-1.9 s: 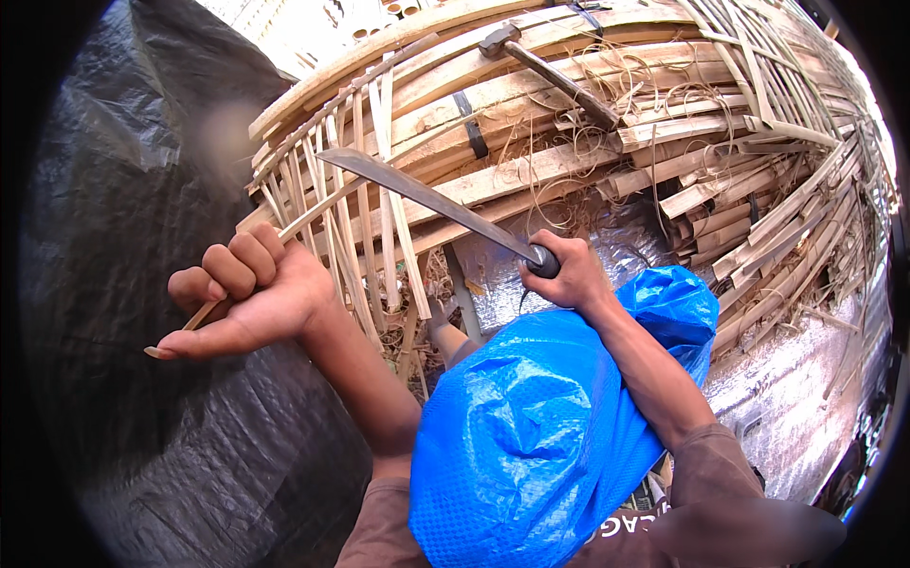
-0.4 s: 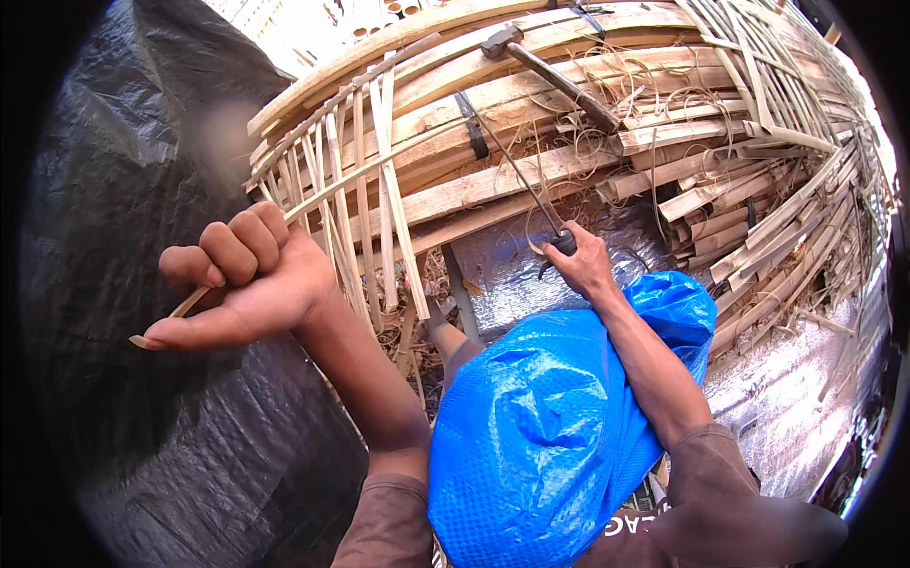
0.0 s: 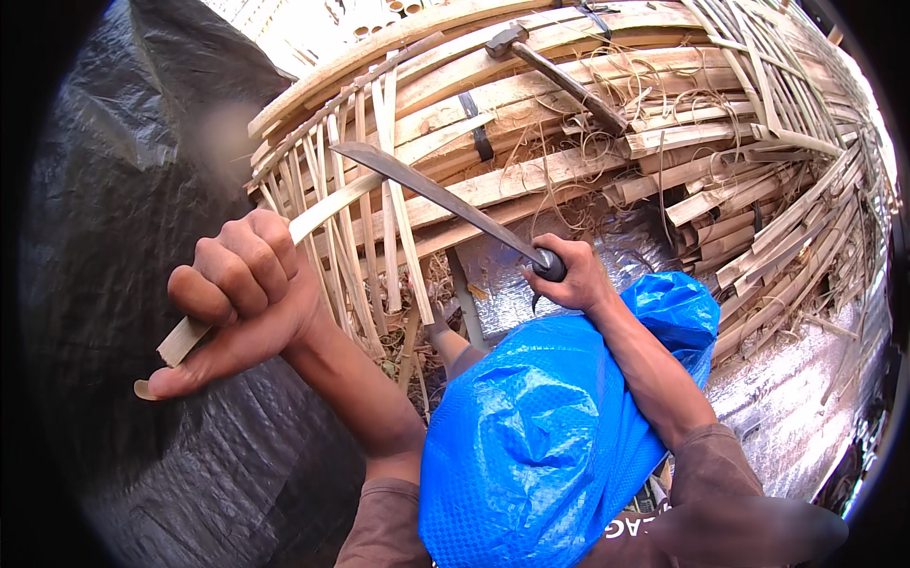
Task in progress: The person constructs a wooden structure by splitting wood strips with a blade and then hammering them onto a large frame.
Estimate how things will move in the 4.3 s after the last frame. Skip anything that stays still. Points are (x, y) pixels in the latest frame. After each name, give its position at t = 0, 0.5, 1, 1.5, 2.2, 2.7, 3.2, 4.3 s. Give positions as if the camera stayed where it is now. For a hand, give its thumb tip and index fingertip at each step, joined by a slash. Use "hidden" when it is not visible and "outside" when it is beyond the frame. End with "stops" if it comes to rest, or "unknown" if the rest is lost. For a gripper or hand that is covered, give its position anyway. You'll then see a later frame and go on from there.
machete with black handle: (452, 203) (458, 202) (528, 177) (531, 163) (552, 171) (562, 167) (567, 145) (760, 389)
thin bamboo strip: (355, 190) (361, 193) (360, 182) (365, 187) (249, 213) (311, 243) (347, 267) (447, 233)
left hand: (157, 401)/(220, 309) (159, 384)/(226, 311) (151, 370)/(229, 289) (169, 396)/(238, 304) (143, 516)/(159, 441) (137, 419)/(189, 372) (172, 414)/(225, 376) (300, 183)/(340, 177)
right hand: (527, 275)/(536, 256) (527, 268)/(537, 256) (554, 249)/(567, 243) (549, 245)/(560, 244) (559, 231)/(574, 236) (564, 231)/(577, 239) (573, 227)/(580, 233) (735, 414)/(738, 421)

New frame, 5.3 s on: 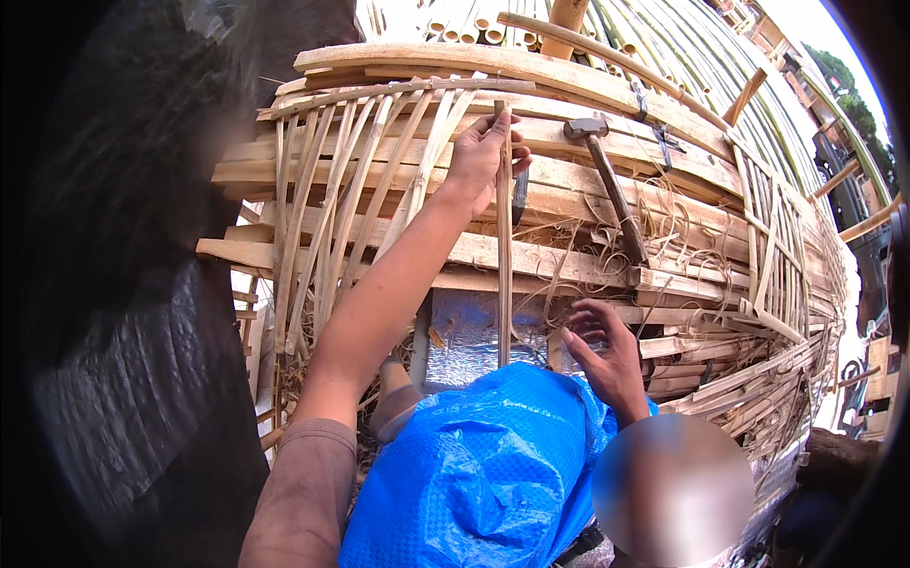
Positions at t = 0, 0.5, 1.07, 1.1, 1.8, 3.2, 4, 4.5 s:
thin bamboo strip: (505, 239) (456, 216) (481, 227) (488, 230) (541, 252) (519, 259) (505, 269) (513, 272)
bamboo slat frame with crossbar: (358, 192) (358, 192) (358, 192) (358, 192) (357, 190) (370, 222) (373, 241) (374, 244)
left hand: (505, 113)/(517, 122) (349, 85)/(363, 88) (442, 147)/(447, 148) (453, 155)/(458, 155) (409, 257)/(387, 219) (418, 320)/(403, 290) (425, 331)/(411, 301) (430, 330)/(413, 304)
right hand: (567, 334)/(582, 308) (533, 334)/(535, 327) (566, 332)/(544, 336) (558, 342)/(542, 341) (549, 347)/(543, 347) (499, 378)/(504, 366) (493, 398)/(489, 378) (493, 402)/(488, 382)

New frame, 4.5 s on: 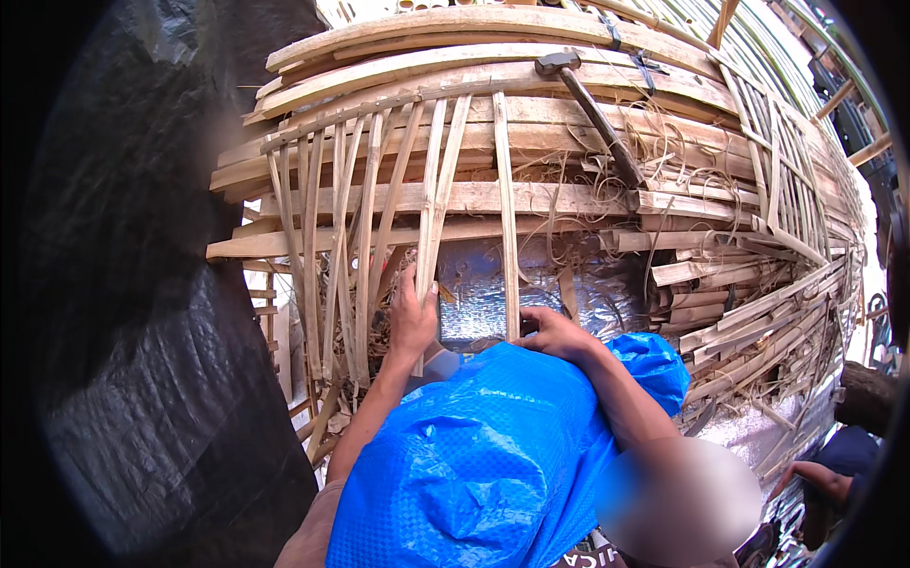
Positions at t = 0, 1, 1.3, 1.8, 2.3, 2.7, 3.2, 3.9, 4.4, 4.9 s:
left hand: (434, 286)/(413, 263) (432, 286)/(413, 259) (433, 287)/(412, 257) (434, 291)/(415, 259) (434, 285)/(413, 254) (434, 290)/(412, 259) (436, 293)/(416, 261) (438, 290)/(418, 263) (439, 290)/(418, 264) (426, 263)/(408, 231)
right hand: (506, 349)/(500, 330) (520, 262)/(533, 233) (517, 128)/(515, 94) (483, 141)/(501, 102) (504, 215)/(525, 202) (502, 227)/(522, 214) (504, 231)/(520, 225) (505, 221)/(515, 220) (511, 122)/(513, 84) (494, 111)/(505, 81)

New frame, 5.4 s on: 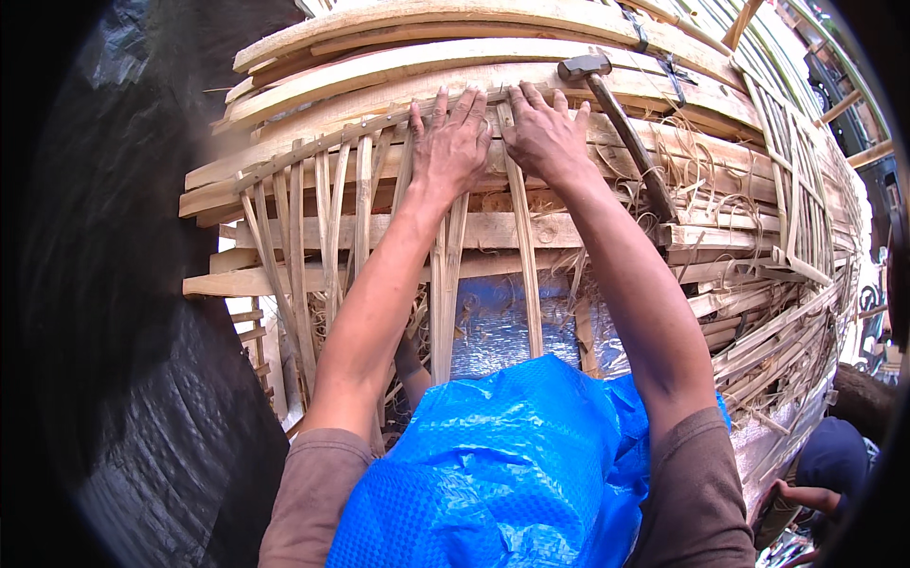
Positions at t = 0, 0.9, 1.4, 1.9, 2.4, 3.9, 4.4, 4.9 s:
hammer with wooden handle: (623, 128) (623, 128) (616, 117) (621, 105) (552, 109) (559, 82) (567, 82) (567, 90)
left hand: (488, 126)/(480, 92) (478, 118)/(480, 88) (467, 117)/(477, 88) (472, 117)/(480, 87) (469, 120)/(477, 89) (473, 120)/(478, 87) stops
right hand: (512, 128)/(518, 86) (510, 217)/(539, 166) (639, 168)/(650, 146) (620, 138)/(628, 150) (569, 149)/(584, 153) (571, 127)/(579, 121) (572, 132)/(578, 126) (569, 148)/(577, 139)

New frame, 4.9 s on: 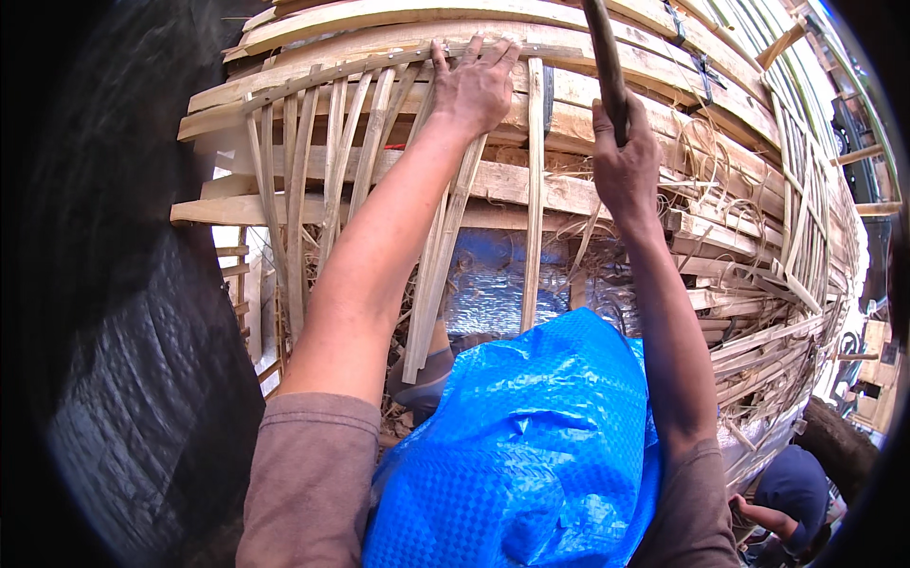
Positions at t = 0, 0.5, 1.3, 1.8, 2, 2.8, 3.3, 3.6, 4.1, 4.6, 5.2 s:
thin bamboo strip: (536, 193) (536, 193) (536, 193) (533, 151) (580, 134) (578, 37) (575, 13) (568, 16) (566, 11) outside (555, 18)
hammer with wooden handle: (606, 57) (591, 79) (633, 125) (634, 121) (635, 119) (738, 221) (704, 258) (675, 241) (659, 249) (654, 249) (651, 248)
bamboo slat frame with crossbar: (361, 176) (361, 176) (407, 178) (383, 153) (318, 139) (384, 11) outside outside outside outside outside
left hand: (505, 74)/(515, 45) (503, 72)/(512, 46) (472, 68)/(436, 30) (430, 32)/(377, 29) outside unknown
right hand: (597, 113)/(604, 107) (594, 127)/(603, 119) (627, 159)/(638, 158) (624, 159)/(633, 160) (625, 151)/(624, 153) (715, 245)/(707, 241) (682, 284)/(679, 280) (657, 283)/(659, 273) (639, 291)/(641, 280) (633, 295)/(638, 284) (628, 299)/(638, 284)

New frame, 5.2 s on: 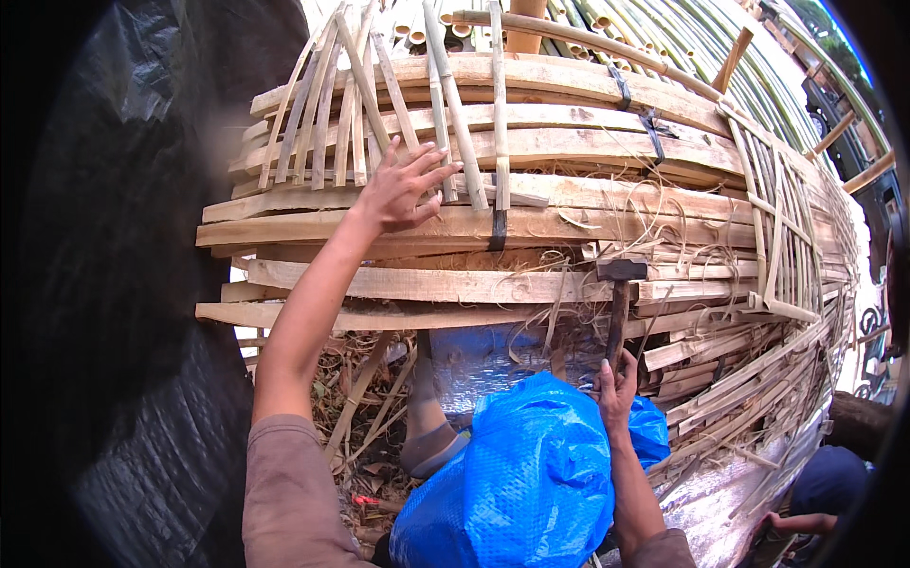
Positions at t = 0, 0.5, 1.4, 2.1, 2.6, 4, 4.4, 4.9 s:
hammer with wooden handle: (619, 315) (579, 211) (635, 203) (538, 220) (547, 214) (549, 210) (530, 218) (559, 248)
bamboo slat frame with crossbar: (375, 108) (376, 134) stops
left hand: (441, 195)/(460, 162) (478, 167)/(468, 153) (481, 166)/(471, 153) (481, 165)/(473, 150) (481, 165)/(473, 149) (480, 164)/(474, 147) (481, 164)/(473, 146) (485, 155)/(513, 152)
right hand: (605, 364)/(615, 348) (585, 273)/(589, 261) (588, 228)/(595, 223) (532, 248)/(542, 263) (532, 244)/(537, 262) (531, 239)/(532, 259) (530, 238)/(533, 255) (551, 271)/(553, 288)

